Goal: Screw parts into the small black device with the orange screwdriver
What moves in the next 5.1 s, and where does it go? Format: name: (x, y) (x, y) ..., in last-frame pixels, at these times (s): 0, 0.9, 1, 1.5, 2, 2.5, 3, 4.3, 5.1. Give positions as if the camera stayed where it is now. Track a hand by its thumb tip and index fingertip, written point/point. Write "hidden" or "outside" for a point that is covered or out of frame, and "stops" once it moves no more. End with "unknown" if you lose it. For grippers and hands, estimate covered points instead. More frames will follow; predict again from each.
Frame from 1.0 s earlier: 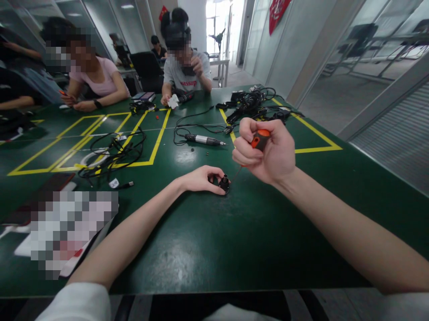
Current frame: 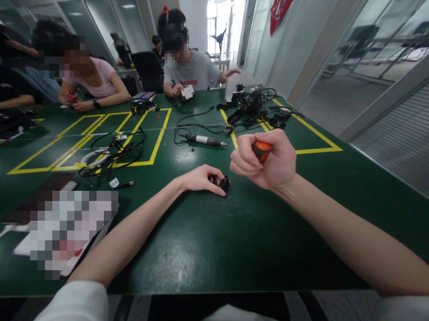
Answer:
orange and black screwdriver: (257, 156) (247, 150) (249, 149) (247, 149) (251, 153) (253, 147) (247, 153) (250, 151) (253, 155)
left hand: (226, 198)/(226, 188) (222, 193)/(225, 182) (222, 193)/(225, 183) (223, 196)/(221, 184) (221, 194)/(228, 181) (225, 184)/(225, 182) (223, 187)/(227, 182) (222, 196)/(221, 183) (222, 196)/(224, 184)
right hand: (255, 129)/(263, 154) (246, 118)/(250, 140) (243, 118)/(252, 142) (246, 117)/(251, 141) (253, 122)/(255, 147) (250, 116)/(255, 150) (245, 132)/(248, 149) (250, 122)/(251, 144) (258, 126)/(253, 154)

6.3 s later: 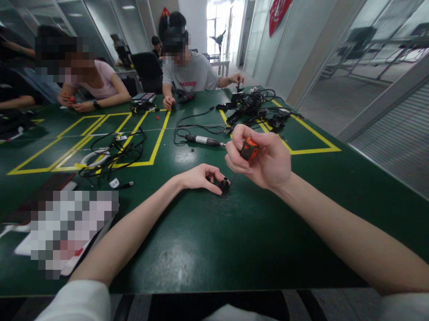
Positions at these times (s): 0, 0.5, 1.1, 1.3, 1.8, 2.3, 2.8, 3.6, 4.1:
left hand: (222, 197)/(219, 187) (222, 197)/(218, 188) (222, 195)/(227, 187) (222, 197)/(231, 178) (222, 197)/(218, 186) (222, 197)/(217, 187) (220, 196)/(226, 185) (226, 178)/(226, 183) (227, 180)/(226, 183)

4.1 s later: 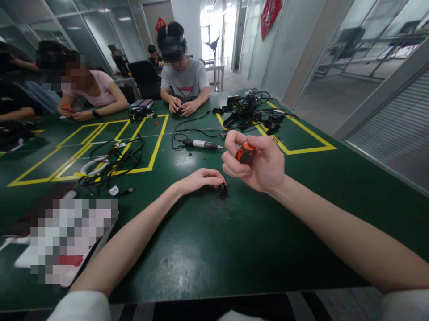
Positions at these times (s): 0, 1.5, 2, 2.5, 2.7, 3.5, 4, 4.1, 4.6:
right hand: (242, 130)/(238, 155) (233, 128)/(239, 163) (234, 137)/(235, 158) (241, 130)/(240, 154) (237, 135)/(238, 155) (236, 128)/(242, 156) (236, 131)/(238, 152) (234, 131)/(241, 156) (236, 137)/(237, 156)

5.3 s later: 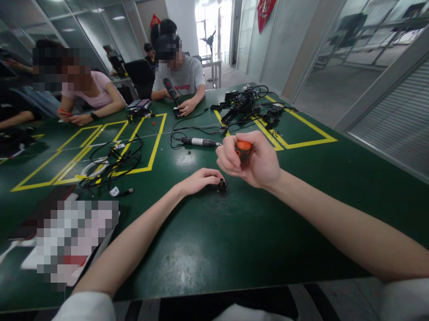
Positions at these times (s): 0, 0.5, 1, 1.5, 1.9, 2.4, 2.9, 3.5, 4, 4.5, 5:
orange and black screwdriver: (240, 153) (241, 155) (241, 156) (246, 155) (248, 149) (243, 149) (238, 159) (239, 159) (245, 162) (247, 161) (243, 160)
left hand: (222, 182)/(223, 185) (222, 182)/(224, 186) (223, 183)/(225, 187) (225, 185)/(227, 189) (224, 186)/(226, 190) (222, 185)/(223, 189) (224, 182)/(224, 184) (233, 198)/(227, 185) (236, 201)/(222, 192) stops
right hand: (233, 131)/(240, 159) (239, 130)/(241, 155) (245, 138)/(242, 154) (245, 132)/(239, 152) (240, 122)/(248, 156) (235, 123)/(243, 156) (224, 134)/(236, 168) (216, 150)/(221, 158) (226, 180)/(234, 175) stops

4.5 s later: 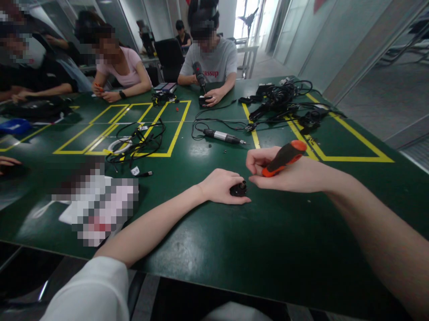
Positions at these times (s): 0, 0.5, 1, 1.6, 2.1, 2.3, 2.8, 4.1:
orange and black screwdriver: (276, 166) (271, 163) (270, 164) (267, 167) (280, 160) (322, 168) (257, 202) (255, 206)
right hand: (252, 183)/(257, 178) (250, 185)/(256, 179) (250, 186)/(257, 180) (246, 184)/(255, 179) (257, 181)/(265, 175) (281, 170)/(286, 171) (264, 191)/(257, 195) (253, 192)/(251, 196)

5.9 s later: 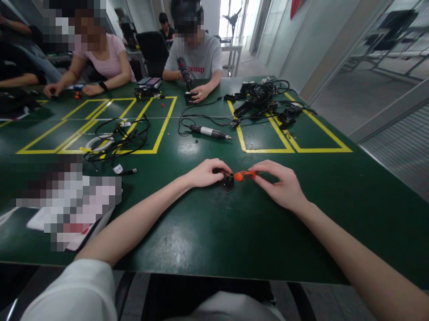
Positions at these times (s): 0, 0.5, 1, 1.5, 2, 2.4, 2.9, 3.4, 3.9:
orange and black screwdriver: (245, 175) (267, 156) (272, 157) (284, 166) (274, 170) (266, 162) (244, 161) (255, 160) (254, 164)
small black device: (228, 179) (228, 181) (236, 184) (236, 184) (236, 183) (234, 184) (230, 184) stops
left hand: (220, 176)/(231, 176) (218, 183)/(232, 177) (234, 199)/(232, 179) (227, 185)/(228, 186) (229, 177)/(234, 177) (231, 195)/(236, 183) (227, 196)/(230, 183) (225, 191)/(233, 182) (225, 192)/(230, 184)
right hand: (253, 175)/(247, 174) (256, 169)/(260, 162) (256, 172)/(255, 165) (258, 177)/(257, 168) (251, 179)/(249, 171) (247, 175)/(243, 166) (235, 175)/(229, 169) (236, 177)/(235, 169) (237, 180)/(240, 179)

